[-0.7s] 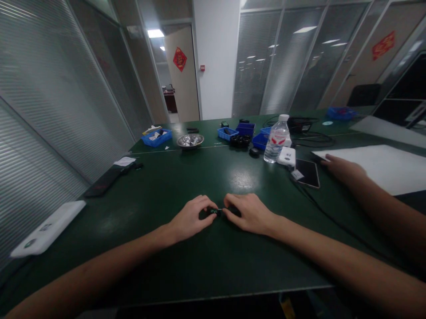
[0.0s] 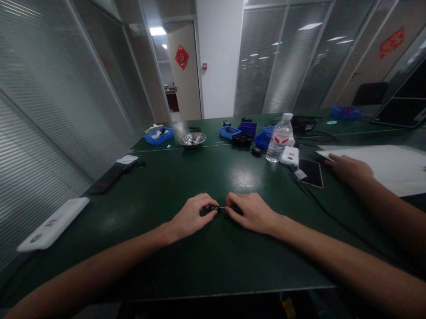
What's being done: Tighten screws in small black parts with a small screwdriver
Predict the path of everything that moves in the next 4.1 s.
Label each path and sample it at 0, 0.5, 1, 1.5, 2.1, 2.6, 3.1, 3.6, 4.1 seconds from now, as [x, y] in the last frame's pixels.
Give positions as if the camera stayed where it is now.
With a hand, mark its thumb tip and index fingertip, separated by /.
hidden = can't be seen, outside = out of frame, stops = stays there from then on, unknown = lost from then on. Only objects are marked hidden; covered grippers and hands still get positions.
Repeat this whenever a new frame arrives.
small screwdriver: [230, 207] [225, 207] [224, 206] [224, 208] [234, 209] [232, 213] [236, 201] stops
small black plastic part: [211, 209] [214, 208] [217, 208] [216, 210] [213, 212] [213, 215] [215, 219] [172, 191] hidden
left hand: [217, 213]/[221, 209] [216, 213]/[220, 208] [216, 212]/[218, 207] [218, 216]/[224, 207] [218, 218]/[222, 204] [219, 222]/[224, 215] [220, 225]/[224, 218] [172, 195]/[176, 190] unknown
right hand: [229, 210]/[230, 207] [229, 211]/[228, 212] [227, 210]/[227, 214] [227, 212]/[226, 213] [234, 212]/[237, 211] [235, 216]/[233, 215] [236, 202]/[236, 202] stops

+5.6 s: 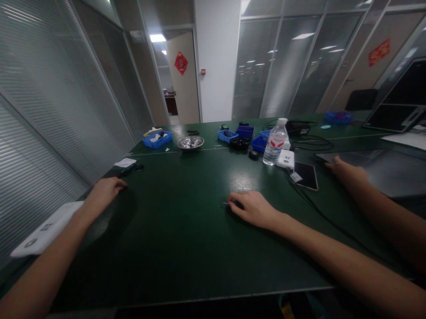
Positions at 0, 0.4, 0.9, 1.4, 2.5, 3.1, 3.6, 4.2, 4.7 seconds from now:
small screwdriver: [231, 204] [231, 203] [231, 204] [231, 204] [230, 204] [230, 204] [229, 211] stops
small black plastic part: [123, 186] [121, 187] hidden hidden hidden [157, 189] [209, 213] stops
right hand: [231, 205]/[230, 206] [231, 205]/[230, 205] [231, 205]/[230, 206] [231, 205]/[230, 206] [231, 206]/[230, 206] [230, 206]/[229, 205] [229, 215]/[229, 214] [229, 217]/[228, 216] [228, 218]/[226, 216]

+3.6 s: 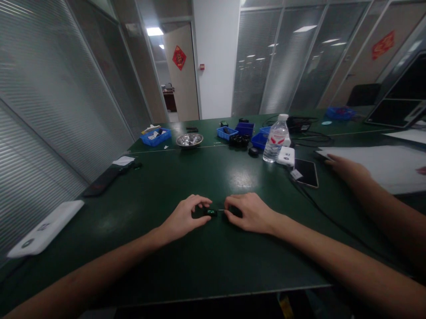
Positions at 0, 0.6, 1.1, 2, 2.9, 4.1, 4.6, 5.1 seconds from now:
small screwdriver: [228, 210] [227, 212] [226, 212] [221, 211] [220, 213] stops
left hand: [210, 219]/[213, 205] [209, 217]/[213, 212] [209, 216]/[213, 212] [209, 218]/[213, 213] [209, 220]/[213, 211] [210, 219]/[214, 212] [212, 223]/[218, 217] [211, 220]/[216, 212]
right hand: [229, 214]/[229, 213] [228, 216]/[227, 215] [228, 217]/[225, 215] [226, 213]/[222, 213] [224, 217]/[223, 218] [223, 217]/[221, 217] [223, 221]/[219, 215] [221, 217]/[217, 214]

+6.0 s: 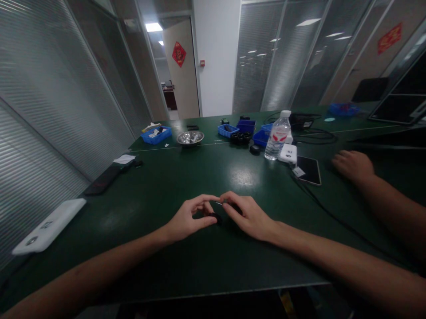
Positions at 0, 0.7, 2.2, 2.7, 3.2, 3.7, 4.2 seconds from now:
small black plastic part: [214, 217] [212, 217] [131, 181] [124, 182] hidden hidden hidden
left hand: [216, 222]/[220, 201] [216, 226]/[220, 200] [133, 184]/[132, 180] [128, 182]/[125, 181] [128, 182]/[128, 181] [124, 182]/[125, 179] [124, 183]/[127, 182]

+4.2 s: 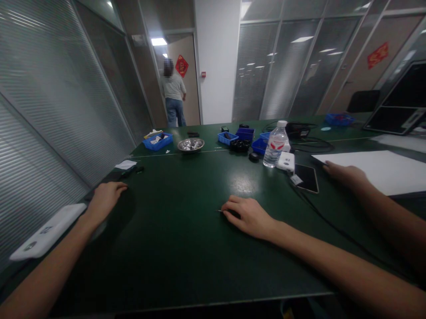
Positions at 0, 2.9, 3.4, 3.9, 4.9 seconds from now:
left hand: [126, 188]/[128, 187] [129, 192]/[126, 188] [135, 185]/[137, 179] stops

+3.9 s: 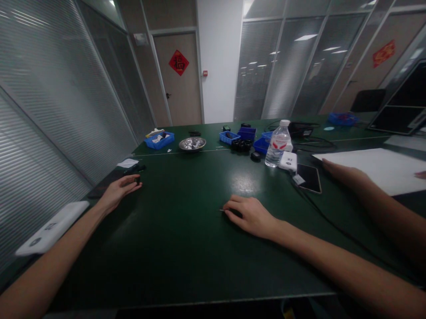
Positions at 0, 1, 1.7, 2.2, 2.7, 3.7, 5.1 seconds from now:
small black plastic part: [138, 181] [138, 180] [134, 183] [133, 184] [133, 185] [150, 184] [209, 217]
left hand: [138, 184]/[139, 176] [139, 185]/[137, 178] [138, 185]/[135, 182] [137, 186]/[135, 183] [136, 185]/[135, 183] [152, 184]/[153, 183] [214, 222]/[219, 217]

